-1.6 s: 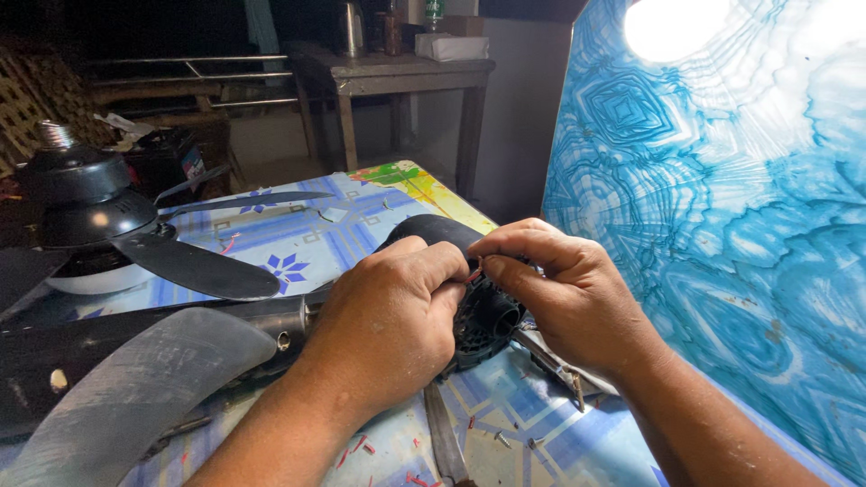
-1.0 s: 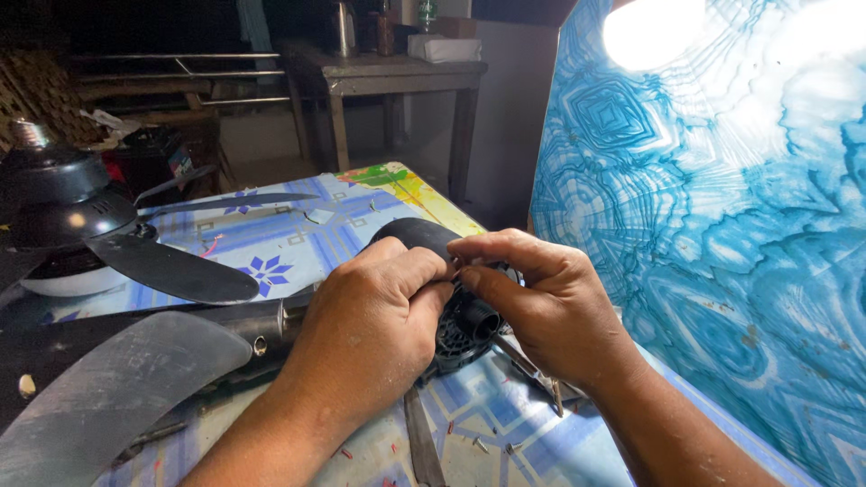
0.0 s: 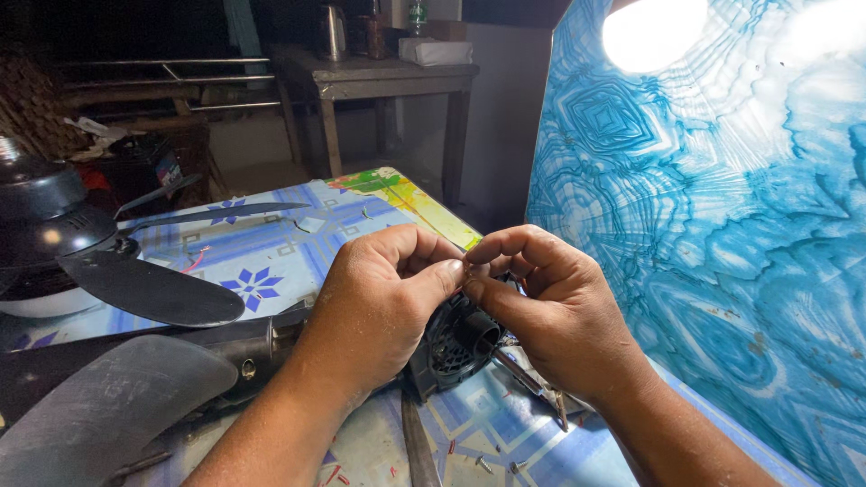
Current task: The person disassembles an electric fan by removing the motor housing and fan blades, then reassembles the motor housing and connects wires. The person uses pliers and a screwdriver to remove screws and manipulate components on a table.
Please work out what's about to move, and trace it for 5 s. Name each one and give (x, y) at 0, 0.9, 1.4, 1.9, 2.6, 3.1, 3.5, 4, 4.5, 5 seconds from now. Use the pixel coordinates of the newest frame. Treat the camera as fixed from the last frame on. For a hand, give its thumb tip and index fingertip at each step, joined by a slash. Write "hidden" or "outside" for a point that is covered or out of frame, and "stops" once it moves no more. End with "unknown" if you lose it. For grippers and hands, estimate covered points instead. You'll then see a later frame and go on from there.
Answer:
left hand: (459, 266)/(465, 269) (458, 268)/(464, 272) (459, 265)/(463, 266) (461, 262)/(464, 261) (456, 261)/(466, 267) (467, 261)/(469, 262) (467, 266)/(467, 264) (454, 263)/(461, 274) (457, 262)/(461, 276) (447, 253)/(456, 267)
right hand: (471, 288)/(468, 263) (473, 285)/(472, 269) (474, 282)/(473, 266) (480, 275)/(473, 264) (475, 280)/(472, 263) (483, 273)/(482, 258) (482, 277)/(482, 261) (467, 283)/(464, 256) stops

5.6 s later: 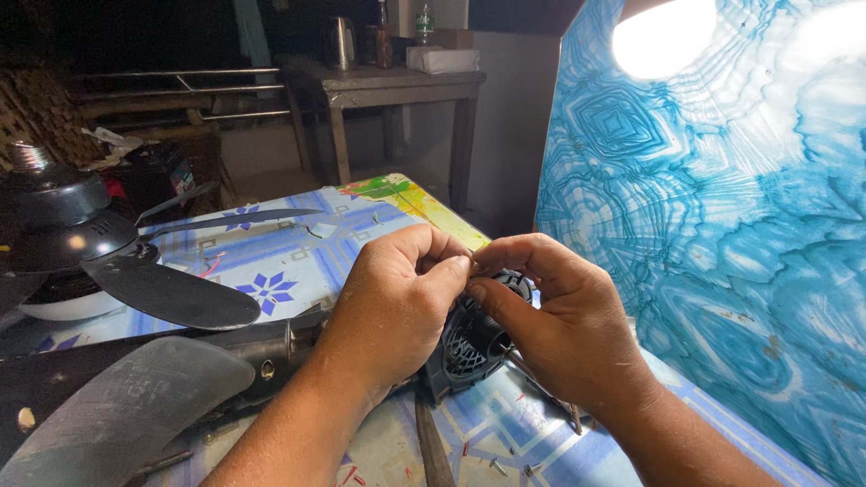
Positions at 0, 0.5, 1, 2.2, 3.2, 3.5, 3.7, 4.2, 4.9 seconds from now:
short red wire: hidden (463, 328) (478, 331) (498, 310) (406, 347) (345, 363) (337, 367) (317, 379) (228, 456)
left hand: (463, 258)/(473, 270) (454, 261)/(459, 269) (464, 258)/(471, 266) (463, 263)/(470, 268) (381, 299)/(383, 298) (297, 323)/(303, 327) (294, 329)/(297, 335) (270, 326)/(278, 332) (176, 415)/(185, 418)
right hand: (475, 292)/(475, 266) (484, 282)/(482, 271) (483, 281)/(482, 271) (487, 285)/(475, 257) (448, 308)/(456, 274) (426, 340)/(432, 288) (425, 354)/(429, 298) (373, 369)/(380, 309) (225, 404)/(220, 378)

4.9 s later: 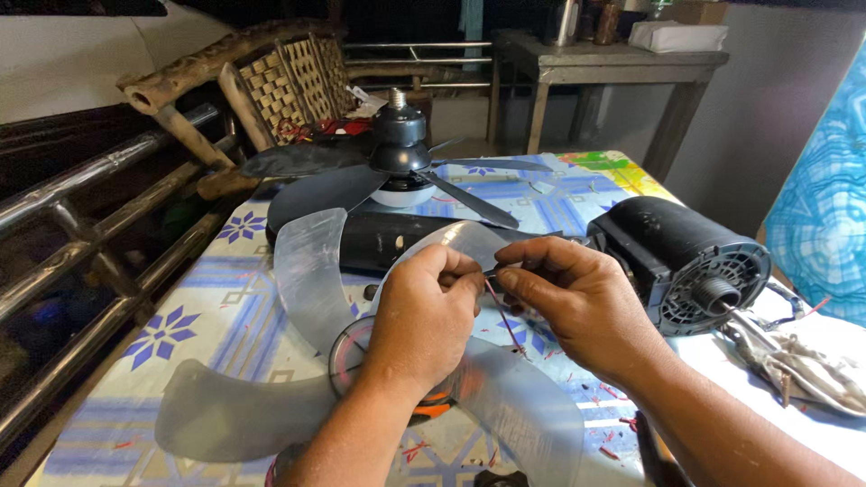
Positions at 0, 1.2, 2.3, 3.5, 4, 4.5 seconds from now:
short red wire: (502, 313) (490, 321) (490, 270) (510, 269) stops
left hand: (480, 275)/(480, 280) (490, 277)/(489, 270) (491, 273)/(488, 272) (501, 272)/(498, 273) (503, 276)/(500, 275) (504, 271)/(501, 267)
right hand: (507, 278)/(499, 263) (503, 273)/(496, 271) (512, 280)/(506, 261) (521, 260)/(516, 276) (521, 271)/(521, 254) (534, 255)/(525, 273)

